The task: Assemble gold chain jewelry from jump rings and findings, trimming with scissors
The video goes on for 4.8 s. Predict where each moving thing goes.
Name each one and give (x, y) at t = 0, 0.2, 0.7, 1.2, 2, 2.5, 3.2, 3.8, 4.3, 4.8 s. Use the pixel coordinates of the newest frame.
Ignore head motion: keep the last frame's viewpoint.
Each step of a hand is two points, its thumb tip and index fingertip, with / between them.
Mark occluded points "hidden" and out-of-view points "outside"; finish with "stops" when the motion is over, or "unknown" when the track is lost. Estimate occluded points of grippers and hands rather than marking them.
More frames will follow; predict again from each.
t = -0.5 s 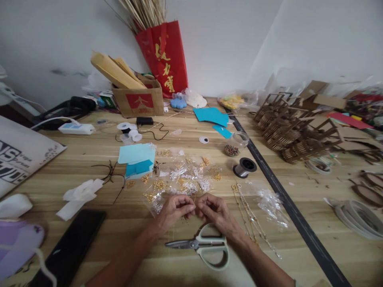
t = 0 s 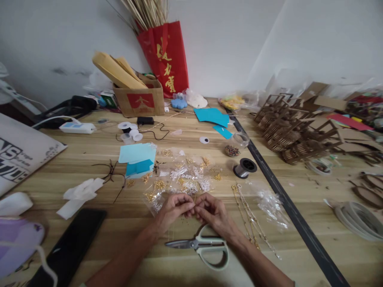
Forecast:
right hand: (195, 207)/(195, 208) (195, 208)/(195, 209) (196, 207)/(197, 211) (198, 208)/(197, 210) (198, 206)/(200, 210) (198, 207)/(200, 213) (198, 207)/(198, 209) (198, 207)/(200, 211) (197, 207)/(200, 212) (207, 205)/(204, 192)

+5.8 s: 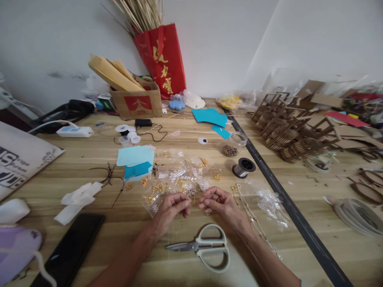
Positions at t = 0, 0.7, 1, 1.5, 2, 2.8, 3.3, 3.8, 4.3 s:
right hand: (204, 201)/(205, 198) (198, 205)/(198, 207) (198, 206)/(200, 209) (196, 206)/(198, 210) (197, 207)/(200, 212) (196, 209)/(199, 217) stops

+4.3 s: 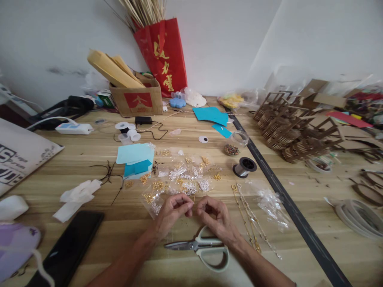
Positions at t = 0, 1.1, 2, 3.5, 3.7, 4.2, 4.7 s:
right hand: (198, 211)/(199, 217) (196, 212)/(199, 218) (196, 208)/(198, 214) (197, 209)/(196, 211) (197, 209)/(194, 210) (198, 210)/(197, 214) (199, 209)/(199, 215)

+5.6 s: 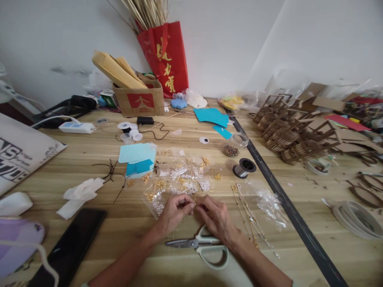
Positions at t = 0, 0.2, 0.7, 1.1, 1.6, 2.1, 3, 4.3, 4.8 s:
right hand: (198, 208)/(196, 210) (198, 207)/(195, 210) (198, 208)/(196, 212) (199, 208)/(196, 212) (197, 207)/(197, 215) (198, 207)/(198, 215) (200, 204)/(202, 211) (203, 200)/(206, 207) (203, 201)/(206, 208)

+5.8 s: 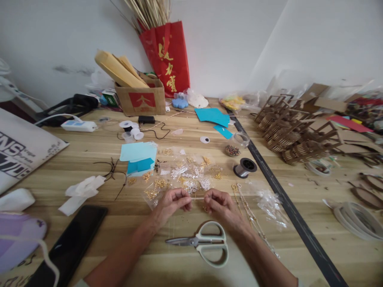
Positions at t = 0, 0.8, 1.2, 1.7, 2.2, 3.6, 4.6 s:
small gold chain piece on clear thread: (197, 199) (193, 201) (192, 204) (194, 204) (195, 206) stops
left hand: (193, 199)/(190, 203) (190, 194)/(189, 196) (191, 197)/(191, 197) (193, 201)/(194, 198) (196, 207)/(196, 196) (198, 212)/(197, 201) (196, 211)/(198, 209)
right hand: (204, 199)/(206, 206) (198, 206)/(200, 212) (195, 208)/(197, 214) (195, 207)/(197, 214) (198, 208)/(195, 209) (199, 211)/(193, 215) (198, 209)/(198, 213)

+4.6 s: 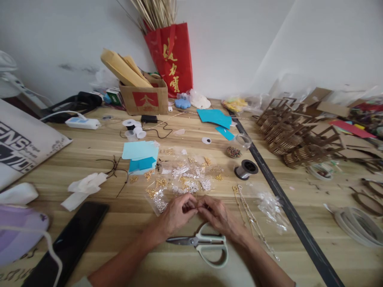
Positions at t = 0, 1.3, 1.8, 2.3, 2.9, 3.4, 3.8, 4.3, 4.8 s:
left hand: (197, 211)/(199, 209) (194, 207)/(194, 211) stops

